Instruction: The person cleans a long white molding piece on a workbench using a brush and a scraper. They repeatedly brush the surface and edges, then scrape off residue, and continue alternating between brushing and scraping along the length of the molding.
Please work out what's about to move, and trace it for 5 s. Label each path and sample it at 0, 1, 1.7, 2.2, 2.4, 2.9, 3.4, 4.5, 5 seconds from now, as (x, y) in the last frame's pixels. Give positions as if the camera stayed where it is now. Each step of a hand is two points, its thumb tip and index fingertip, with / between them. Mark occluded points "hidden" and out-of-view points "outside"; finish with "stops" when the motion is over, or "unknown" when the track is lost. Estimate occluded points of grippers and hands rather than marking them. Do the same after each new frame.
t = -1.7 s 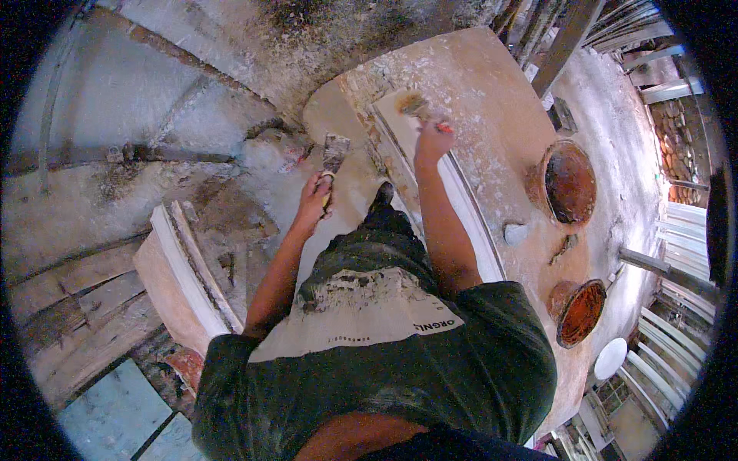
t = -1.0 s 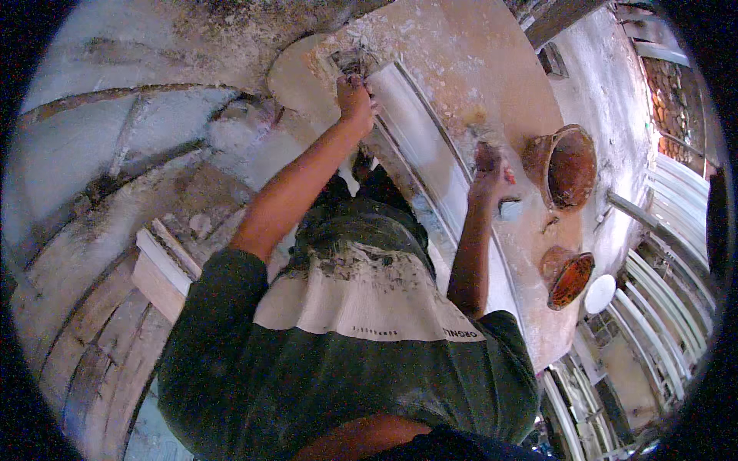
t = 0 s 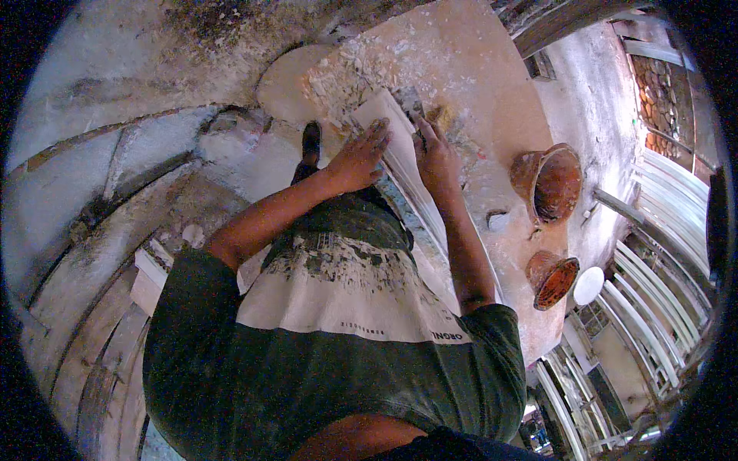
metal scraper with dark handle: (415, 118) (393, 110) (385, 106) (398, 126) (383, 122) (389, 105) (397, 100) (396, 84) (394, 98)
left hand: (381, 168)/(387, 135) (373, 167)/(384, 136) (371, 171)/(382, 141) (372, 169)/(384, 139) (368, 169)/(380, 139) (373, 168)/(383, 139) (381, 161)/(397, 133) (390, 160)/(405, 133) (388, 159)/(404, 129)
right hand: (417, 141)/(422, 119) (405, 136)/(404, 127) (393, 122)/(397, 117) (396, 143)/(400, 135) (390, 138)/(391, 124) (392, 125)/(395, 114) (401, 107)/(404, 99) (406, 92)/(409, 79) (402, 108)/(406, 94)

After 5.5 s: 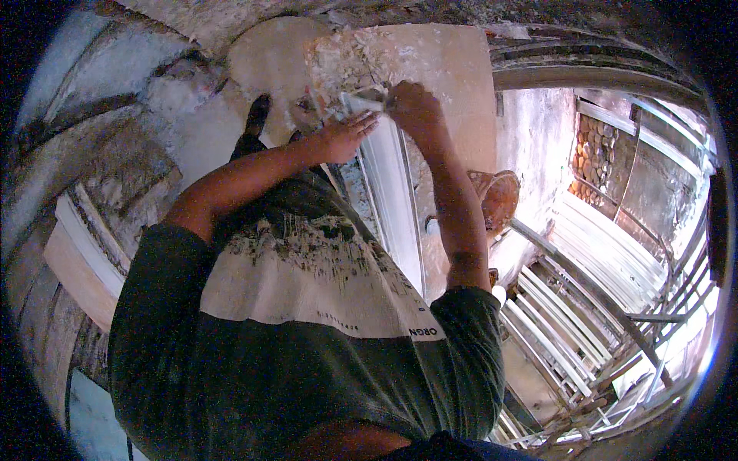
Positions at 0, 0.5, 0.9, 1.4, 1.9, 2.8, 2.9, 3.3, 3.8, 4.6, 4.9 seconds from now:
metal scraper with dark handle: (384, 100) (378, 102) (391, 96) (390, 104) (393, 102) (374, 120) (370, 125) (362, 172) (347, 114) (323, 59) (306, 68)
left hand: (354, 152)/(376, 126) (351, 150)/(371, 127) (354, 149)/(377, 125) (353, 152)/(375, 127) (351, 147)/(371, 123) (306, 86)/(317, 75) (305, 74)/(315, 66) (326, 71)/(327, 68) (289, 108)/(289, 104) (315, 70)/(321, 75) (297, 78)/(299, 67)
right hand: (396, 106)/(399, 97) (383, 109)/(388, 100) (399, 105)/(407, 97) (396, 103)/(403, 95) (391, 113)/(396, 105) (363, 134)/(373, 129) (358, 138)/(366, 135) (358, 179)/(362, 173) (343, 134)/(347, 124) (411, 136)/(426, 131) (407, 146)/(421, 132)

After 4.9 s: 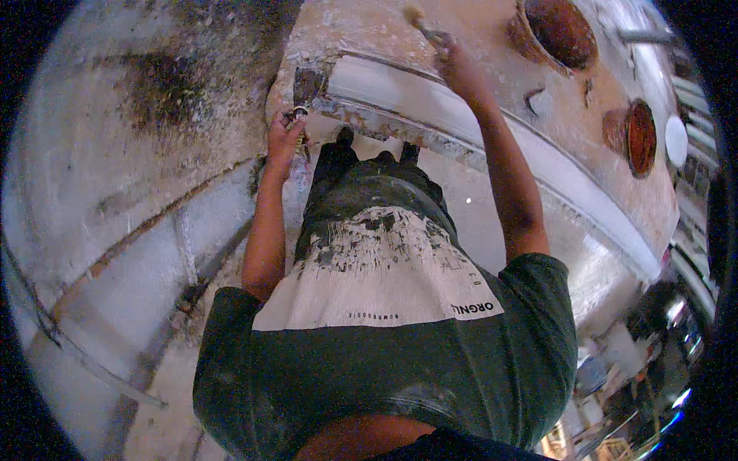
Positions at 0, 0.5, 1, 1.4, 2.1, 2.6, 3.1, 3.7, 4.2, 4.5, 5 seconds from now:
paintbrush with red-tipped handle: (434, 37) (507, 154) (547, 217) (543, 217) (494, 265) (525, 259) (542, 258) (529, 262) (518, 245) stops
metal scraper with dark handle: (302, 104) (361, 85) (409, 98) (466, 119) (458, 125) (453, 120) (503, 132) (513, 139) (463, 119) (476, 131) (418, 117)
left hand: (303, 116)/(299, 107) (342, 94)/(349, 78) (386, 104)/(393, 91) (453, 127)/(460, 115) (440, 121)/(453, 117) (447, 120)/(458, 116) (491, 136)/(495, 125) (504, 144)/(504, 132) (448, 129)/(453, 119) (469, 137)/(473, 127) (400, 116)/(423, 112)
right hand: (432, 62)/(427, 41) (510, 161)/(512, 162) (556, 233)/(556, 228) (551, 230)/(552, 224) (500, 279)/(501, 274) (528, 272)/(527, 266) (545, 273)/(543, 266) (533, 276)/(530, 269) (527, 258)/(524, 252) (527, 256)/(524, 249) (525, 253)/(520, 246)

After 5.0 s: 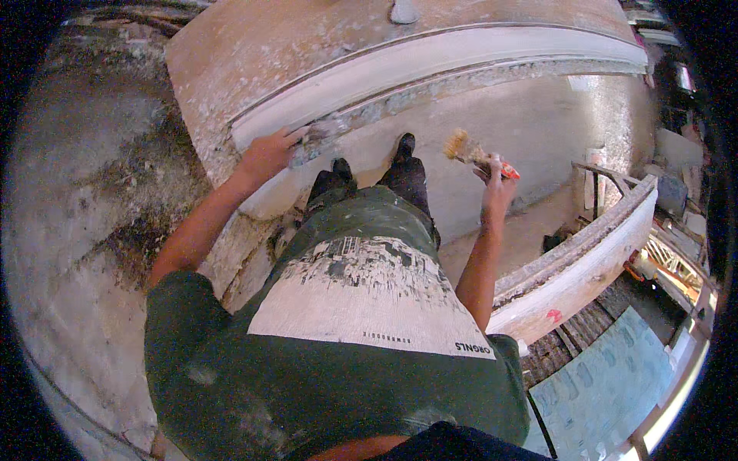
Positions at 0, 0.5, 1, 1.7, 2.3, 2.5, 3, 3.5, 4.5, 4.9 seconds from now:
paintbrush with red-tipped handle: (480, 156) (520, 132) (558, 134) (557, 156) (587, 125) (585, 122) (585, 109) (474, 80) (588, 139) (597, 137)
metal scraper with dark handle: (307, 136) (483, 69) (499, 67) (467, 71) (510, 61) (517, 60) (541, 65) (369, 102) (498, 61) (506, 56)
left hand: (294, 149)/(306, 129) (468, 75)/(465, 72) (493, 68)/(490, 62) (469, 73)/(463, 66) (512, 64)/(506, 57) (519, 65)/(513, 58) (544, 70)/(531, 62) (372, 113)/(362, 102) (498, 67)/(488, 59) (514, 62)/(503, 55)
right hand: (496, 159)/(489, 156) (533, 134)/(526, 131) (571, 140)/(563, 136) (570, 161)/(563, 158) (597, 131)/(590, 128) (595, 124)/(587, 123) (597, 111)/(589, 110) (490, 88)/(480, 78) (591, 139)/(590, 138) (598, 141)/(598, 138)

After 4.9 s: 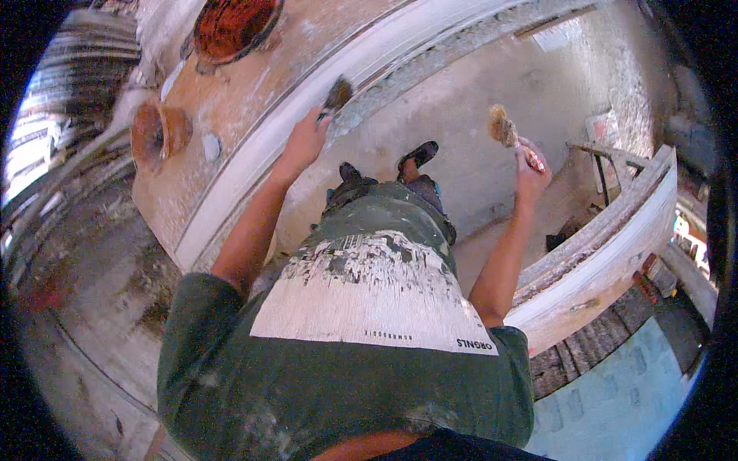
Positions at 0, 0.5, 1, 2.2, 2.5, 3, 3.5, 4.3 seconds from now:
paintbrush with red-tipped handle: (517, 141) (554, 157) (544, 163) (578, 70) (580, 70) (611, 60) (601, 54) (601, 28)
metal scraper with dark handle: (330, 107) (440, 13) (399, 54) (496, 10) (468, 25) outside outside (515, 12)
left hand: (337, 111)/(332, 104) (443, 26)/(433, 20) (394, 63)/(390, 53) (494, 14)/(489, 11) (468, 27)/(465, 23) outside outside (517, 18)/(511, 6)
right hand: (519, 146)/(521, 140) (556, 165)/(558, 158) (548, 168)/(548, 164) (581, 75)/(582, 71) (584, 75)/(583, 71) (613, 64)/(612, 62) (605, 52)/(601, 56) (600, 28)/(607, 28)

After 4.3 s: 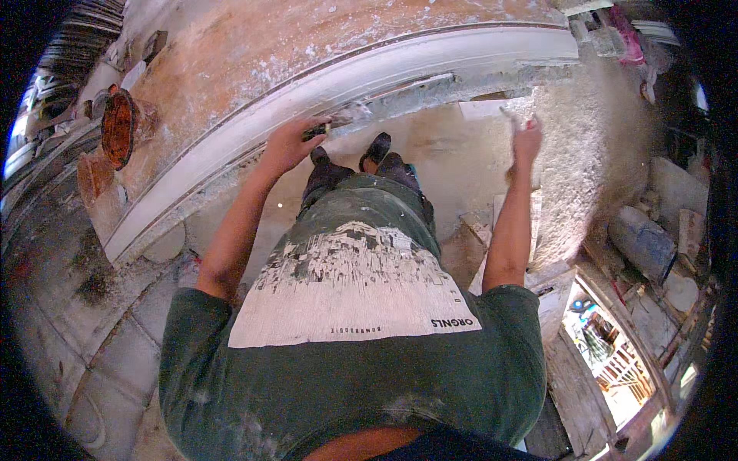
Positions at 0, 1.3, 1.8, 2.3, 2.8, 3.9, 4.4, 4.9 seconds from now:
paintbrush with red-tipped handle: (515, 119) (481, 175) (496, 134) (260, 165) (501, 101) (529, 184) (532, 195) (545, 169)
metal scraper with dark handle: (326, 127) (407, 81) (288, 135) (213, 149) (318, 123) (408, 80) (437, 71) (479, 68)
left hand: (323, 136)/(326, 118) (406, 94)/(407, 90) (283, 150)/(285, 139) (216, 156)/(218, 152) (310, 136)/(312, 124) (407, 88)/(397, 82) (437, 80)/(427, 72) (477, 75)/(471, 68)
right hand: (511, 120)/(528, 119) (487, 154)/(490, 145) (499, 125)/(495, 119) (272, 170)/(266, 162) (503, 107)/(506, 102) (528, 189)/(531, 187) (535, 201)/(536, 199) (546, 175)/(547, 174)

